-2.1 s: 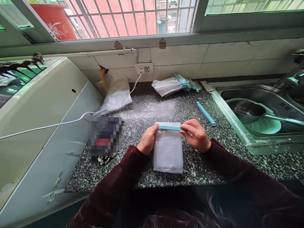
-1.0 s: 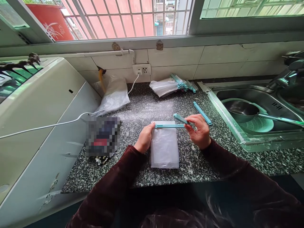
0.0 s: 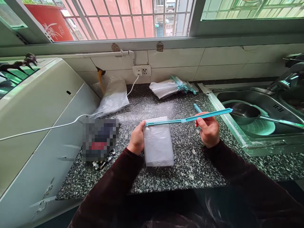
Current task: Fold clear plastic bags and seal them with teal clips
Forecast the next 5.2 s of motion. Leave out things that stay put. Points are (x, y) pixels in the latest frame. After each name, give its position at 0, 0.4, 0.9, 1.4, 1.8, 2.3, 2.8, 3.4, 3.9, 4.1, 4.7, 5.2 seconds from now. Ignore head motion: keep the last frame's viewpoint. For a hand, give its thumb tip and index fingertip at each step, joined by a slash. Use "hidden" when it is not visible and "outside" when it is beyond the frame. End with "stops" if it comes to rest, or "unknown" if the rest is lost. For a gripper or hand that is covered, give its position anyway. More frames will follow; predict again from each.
clear plastic bag: (159, 143) (157, 142) (158, 144) (161, 145) (164, 147) (161, 146) (160, 145) (164, 147) (166, 149) (167, 150) (169, 150) (167, 146)
teal sealing clip: (185, 120) (183, 123) (184, 127) (191, 123) (186, 127) (182, 129) (180, 130) (178, 128) (164, 133) (166, 132) (167, 131) (167, 128)
left hand: (146, 119)/(149, 122) (146, 120)/(148, 123) (148, 120)/(150, 124) (160, 131)/(159, 129) (162, 134)/(164, 132) (162, 130)/(163, 132) (159, 128)/(160, 128) (162, 130)/(163, 130) (166, 134)/(165, 133) (167, 135)/(165, 132) (167, 136)/(166, 134) (160, 127)/(159, 128)
right hand: (197, 118)/(196, 117) (190, 121)/(190, 119) (181, 129)/(182, 127) (185, 124)/(186, 123) (180, 128)/(181, 127) (177, 131)/(179, 130) (180, 132)/(182, 129) (180, 133)/(180, 130) (178, 134)/(177, 130) (178, 133)/(178, 123) (177, 133)/(178, 131) (177, 132)/(178, 130)

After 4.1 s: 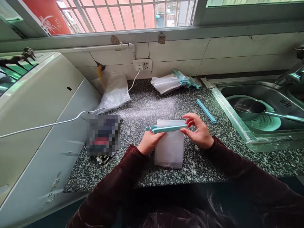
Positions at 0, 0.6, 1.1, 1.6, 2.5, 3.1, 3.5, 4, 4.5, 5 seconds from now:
clear plastic bag: (170, 145) (171, 145) (170, 142) (169, 144) (175, 131) (165, 139) (161, 131) (162, 137) (162, 141) (166, 124)
teal sealing clip: (169, 128) (169, 127) (170, 124) (170, 125) (178, 115) (162, 122) (155, 117) (158, 120) (160, 123) (172, 109)
left hand: (170, 130)/(168, 128) (170, 131)/(169, 129) (162, 123)/(161, 123) (163, 124)/(162, 124) (172, 134)/(168, 137) (163, 124)/(163, 121) (156, 119)/(156, 117) (159, 121)/(159, 120) (163, 124)/(163, 123) (161, 125)/(158, 126)
right hand: (180, 129)/(181, 118) (179, 129)/(181, 127) (180, 127)/(181, 126) (177, 129)/(179, 129) (183, 118)/(185, 120) (173, 129)/(173, 125) (170, 137)/(174, 140) (179, 124)/(178, 119) (178, 125)/(176, 123) (185, 119)/(185, 117)

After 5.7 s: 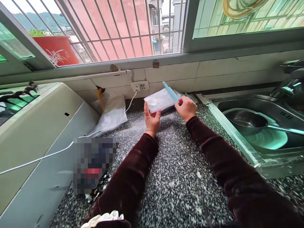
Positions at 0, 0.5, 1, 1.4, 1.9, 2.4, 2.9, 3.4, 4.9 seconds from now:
clear plastic bag: (113, 114) (113, 114) (113, 114) (110, 116) (126, 113) (156, 155) (172, 164) (175, 167) (178, 190)
left hand: (160, 109)/(145, 100) (156, 106)/(154, 101) (134, 123)/(130, 116) (129, 127)/(118, 121) (131, 127)/(119, 121) (132, 146)/(136, 145) (160, 175)/(163, 163) (163, 185)/(165, 168) (155, 201)/(164, 191)
right hand: (177, 102)/(178, 102) (172, 98)/(174, 98) (139, 112)/(138, 111) (124, 115)/(125, 116) (151, 108)/(153, 111) (199, 163)/(195, 165) (216, 200)/(211, 200) (216, 185)/(209, 177) (206, 178)/(198, 174)

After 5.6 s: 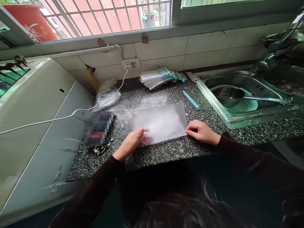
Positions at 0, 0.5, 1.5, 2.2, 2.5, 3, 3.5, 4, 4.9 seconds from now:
clear plastic bag: (161, 124) (157, 124) (156, 126) (156, 126) (156, 127) (164, 135) (169, 150) (164, 141) (159, 135)
left hand: (145, 128)/(150, 131) (142, 136)/(131, 124) (169, 147)/(169, 133) (170, 153)/(166, 136) (170, 153)/(166, 137) (169, 157)/(171, 149) (151, 166)/(163, 161) (144, 153)/(149, 153) (145, 149)/(145, 154)
right hand: (185, 131)/(188, 134) (182, 125)/(185, 129) (180, 128)/(185, 131) (182, 131)/(184, 132) (183, 133)/(184, 135) (181, 164)/(183, 161) (184, 145)/(177, 144) (181, 142)/(177, 143) (175, 134)/(183, 138)

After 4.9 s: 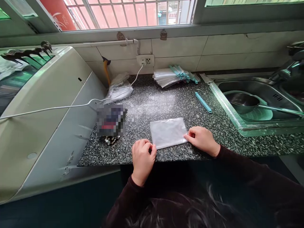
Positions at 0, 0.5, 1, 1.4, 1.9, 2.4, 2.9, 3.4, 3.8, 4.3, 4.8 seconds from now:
clear plastic bag: (169, 133) (167, 133) (167, 133) (167, 136) (164, 127) (173, 104) (170, 106) (170, 109) (170, 120) (162, 111) (164, 111)
left hand: (154, 145)/(153, 150) (153, 146)/(153, 150) (156, 146)/(159, 144) (164, 163)/(161, 149) (156, 140)/(160, 139) (171, 113)/(172, 113) (165, 110)/(166, 110) (160, 103)/(159, 108) (164, 105)/(163, 111) (151, 96)/(150, 100) (159, 104)/(158, 105)
right hand: (185, 134)/(192, 139) (182, 137)/(185, 140) (182, 137)/(185, 139) (185, 135)/(187, 137) (180, 126)/(180, 127) (175, 113)/(174, 115) (180, 110)/(177, 111) (188, 103)/(188, 106) (182, 103)/(183, 108) (171, 122)/(175, 126) (173, 120)/(178, 124)

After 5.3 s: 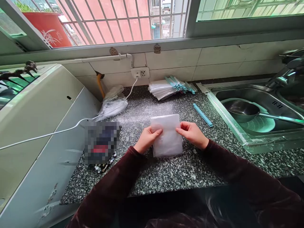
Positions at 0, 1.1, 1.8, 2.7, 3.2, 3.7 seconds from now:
clear plastic bag: (167, 136) (164, 143) (165, 148) (164, 152) stops
teal sealing clip: (202, 115) (190, 112) (165, 128) (163, 130) stops
left hand: (165, 130)/(165, 128) (162, 133)/(162, 134) (162, 139)/(164, 135) (153, 122)/(165, 130) (152, 122)/(163, 128) (151, 123)/(156, 127)
right hand: (174, 130)/(177, 132) (195, 118)/(196, 119) (175, 132)/(174, 130) (174, 134)/(172, 134) stops

